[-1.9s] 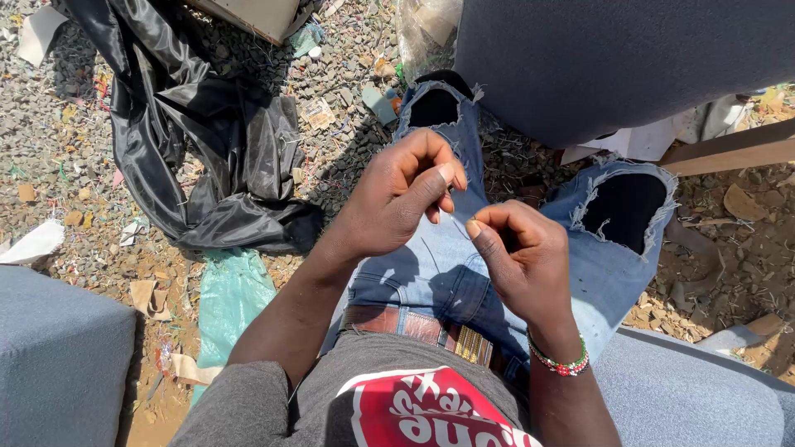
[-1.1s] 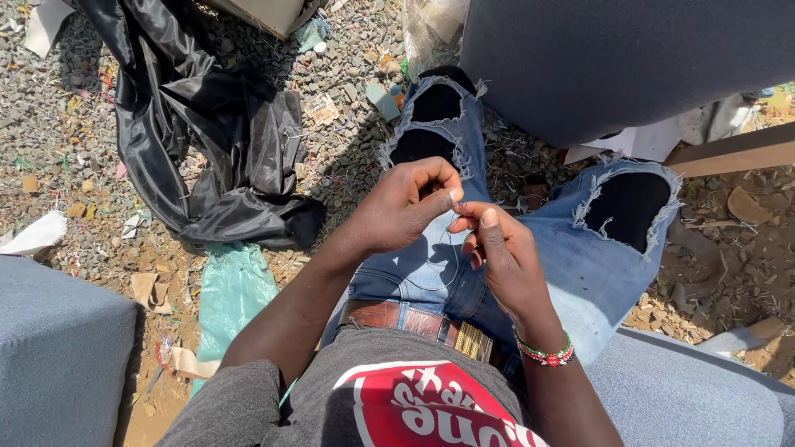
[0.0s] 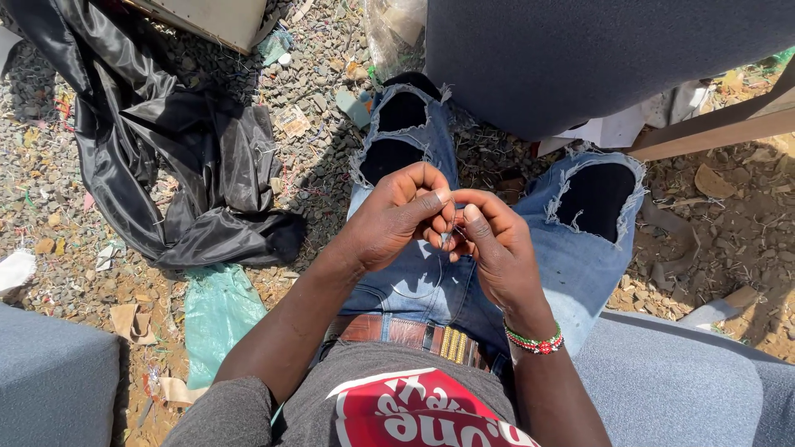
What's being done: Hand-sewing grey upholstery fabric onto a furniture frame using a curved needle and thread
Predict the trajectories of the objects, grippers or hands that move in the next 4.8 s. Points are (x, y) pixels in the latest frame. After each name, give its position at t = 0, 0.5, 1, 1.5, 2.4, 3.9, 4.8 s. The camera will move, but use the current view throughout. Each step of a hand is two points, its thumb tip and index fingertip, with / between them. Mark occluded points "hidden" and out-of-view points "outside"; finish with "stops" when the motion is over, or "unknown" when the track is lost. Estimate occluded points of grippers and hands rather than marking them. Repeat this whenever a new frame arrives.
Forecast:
curved metal needle: (450, 214) (461, 222) (462, 218) (463, 215) (480, 217) (473, 226) (485, 221)
thin dark sewing thread: (441, 258) (445, 260) (446, 271) (449, 263) (475, 245) (465, 244) (477, 229)
left hand: (450, 192)/(451, 200) (451, 235)/(453, 243) (466, 195)/(475, 197) (463, 195)/(469, 202) (476, 203)/(478, 211) (471, 213)/(467, 220) (475, 207)/(487, 201)
right hand: (469, 207)/(452, 197) (470, 206)/(468, 218) (500, 196)/(445, 216) (476, 209)/(467, 213) (492, 213)/(486, 215) (480, 224)/(478, 212) (488, 221)/(487, 224)

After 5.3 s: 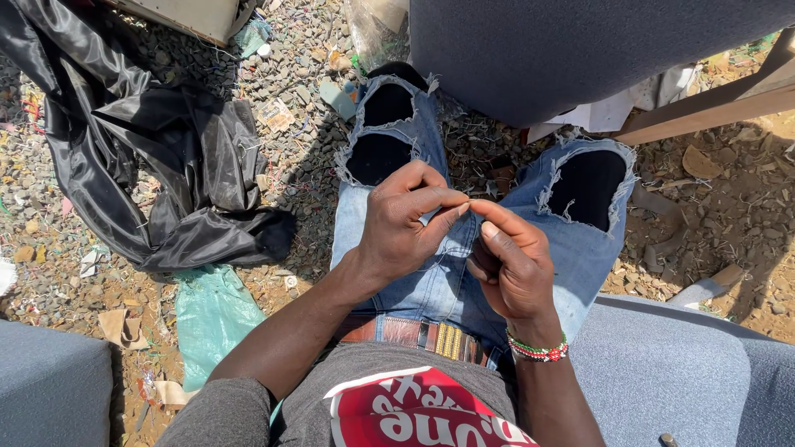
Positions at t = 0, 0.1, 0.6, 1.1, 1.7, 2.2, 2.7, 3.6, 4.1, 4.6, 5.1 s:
curved metal needle: (489, 208) (491, 206) (503, 200) (474, 220) (485, 225) (482, 242) (478, 237) (478, 232) (484, 226) (485, 230) (486, 222)
thin dark sewing thread: (470, 209) (469, 209) (441, 257) (459, 243) (482, 232) (481, 248) (475, 243) (476, 237) (477, 230) (479, 235) (484, 219)
left hand: (463, 195)/(470, 199) (463, 197)/(470, 201) (464, 197)/(478, 196) (475, 194)/(476, 198) (487, 216)/(476, 222) (485, 239)/(471, 244) (480, 228)/(470, 241) (477, 225)/(477, 228) (475, 211)/(475, 205) (481, 211)/(484, 214) (479, 209)/(483, 213)
right hand: (485, 232)/(471, 209) (487, 235)/(469, 208) (486, 223)/(479, 225) (469, 228)/(463, 246) (496, 221)/(496, 204) (486, 233)/(486, 239) (486, 235)/(487, 236) (485, 229)/(483, 219) (492, 220)/(491, 224) (495, 224)/(494, 223) (491, 223)/(493, 217)

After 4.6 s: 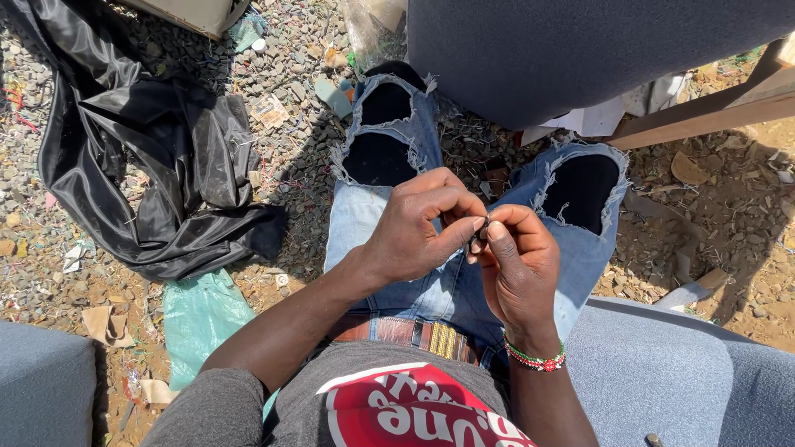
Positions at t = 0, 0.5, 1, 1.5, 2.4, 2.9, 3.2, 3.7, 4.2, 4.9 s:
curved metal needle: (483, 231) (485, 223) (484, 223) (483, 223) (487, 220) hidden hidden hidden hidden (593, 128)
thin dark sewing thread: (478, 236) (484, 220) (487, 210) (482, 221) (483, 215) (475, 222) (473, 248) (574, 243) (629, 226) (526, 267)
left hand: (482, 212)/(484, 215) (479, 210)/(483, 215) (473, 204)/(477, 207) (477, 209)/(481, 214) (477, 217)/(487, 202) (475, 196)/(481, 201) (460, 244)/(442, 239) (413, 202)/(409, 204) (442, 163)/(430, 146) (571, 152)/(586, 102)
right hand: (493, 225)/(492, 224) (490, 225)/(491, 218) (519, 219)/(512, 190) (489, 225)/(494, 221) (492, 226)/(490, 214) (500, 226)/(475, 233) (497, 226)/(487, 237) outside outside (607, 118)/(613, 100)

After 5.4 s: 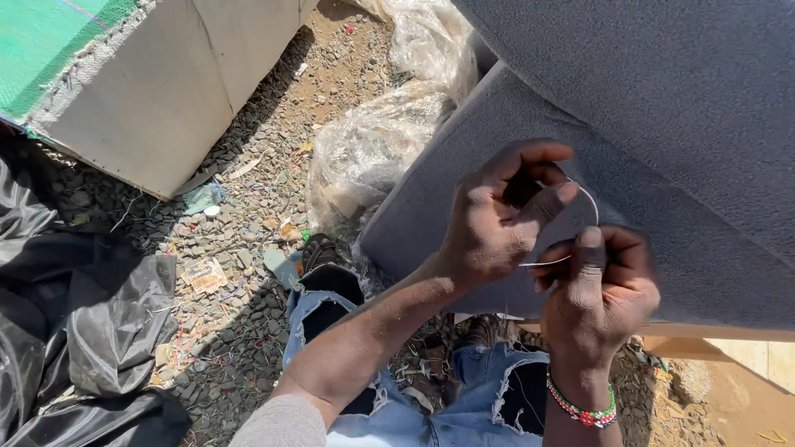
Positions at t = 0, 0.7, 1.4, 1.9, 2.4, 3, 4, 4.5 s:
curved metal needle: (594, 221) (622, 168) (603, 153) (592, 148) (565, 146) (567, 151) (567, 157) (564, 157)
thin dark sewing thread: (519, 335) (516, 260) (524, 231) (519, 229) (490, 220) (488, 210) (483, 215) (476, 217)
left hand: (568, 191)/(565, 155) (581, 187)/(583, 124) (559, 155)/(558, 128) (550, 151)/(557, 132) (525, 133)/(530, 114) (518, 134)/(522, 88) stops
right hand: (594, 230)/(584, 241) (624, 178)/(624, 181) (610, 164)/(610, 169) (597, 158)/(594, 168) (569, 147)/(560, 156) (565, 160)/(571, 165) (567, 162)/(567, 171) (561, 161)/(560, 175)

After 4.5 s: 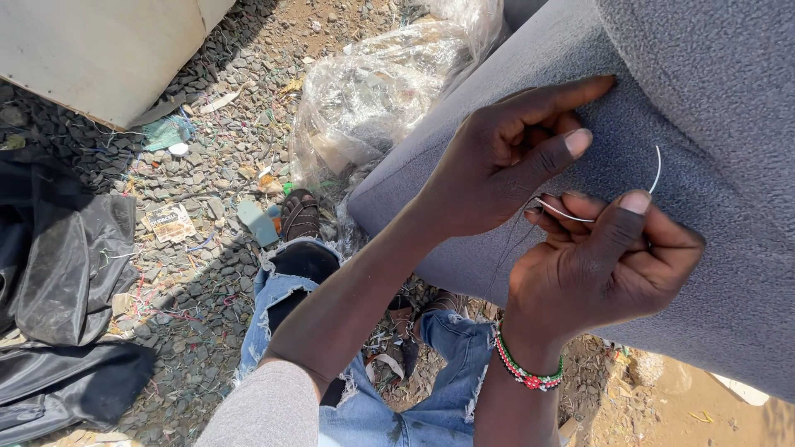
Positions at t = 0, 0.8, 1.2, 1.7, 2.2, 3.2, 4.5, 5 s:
curved metal needle: (648, 192) (635, 179) (626, 189) (620, 185) (627, 439) outside hidden outside
thin dark sewing thread: (507, 246) (518, 247) (504, 236) (580, 218) (593, 297) (496, 427) (632, 446) (518, 292)
left hand: (583, 143)/(606, 82) (579, 138)/(603, 81) (561, 118)/(577, 86) (614, 105)/(592, 87) (412, 92)/(393, 102) (520, 412)/(520, 412) outside outside
right hand: (644, 200)/(634, 214) (660, 170)/(634, 185) (597, 199)/(643, 187) (628, 247)/(654, 216) outside/(656, 438) outside unknown

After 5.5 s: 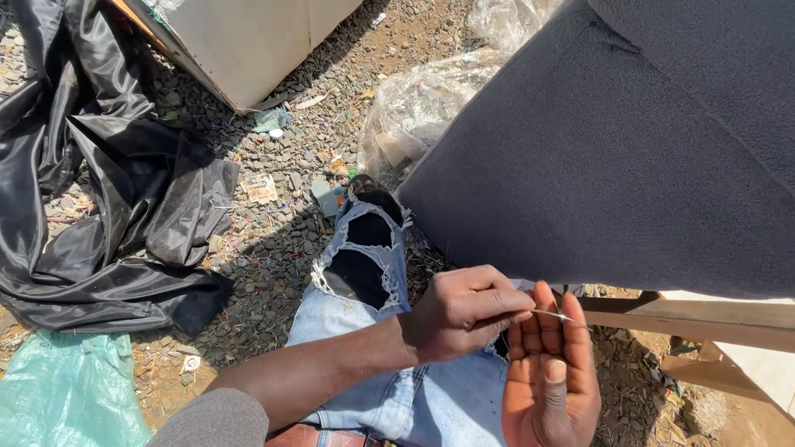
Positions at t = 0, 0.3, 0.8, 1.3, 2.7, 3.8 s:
curved metal needle: (547, 313) (542, 62) outside hidden hidden hidden
thin dark sewing thread: (559, 211) (517, 155) (530, 96) (495, 122) hidden (508, 113)
left hand: (522, 314)/(533, 306) (520, 79)/(524, 73) (554, 11)/(561, 11) (535, 28)/(525, 30) unknown
right hand: (557, 364)/(567, 299) (531, 350)/(566, 349) (522, 364)/(561, 361) (516, 349)/(555, 345) (512, 339)/(551, 335) (513, 342)/(555, 338)

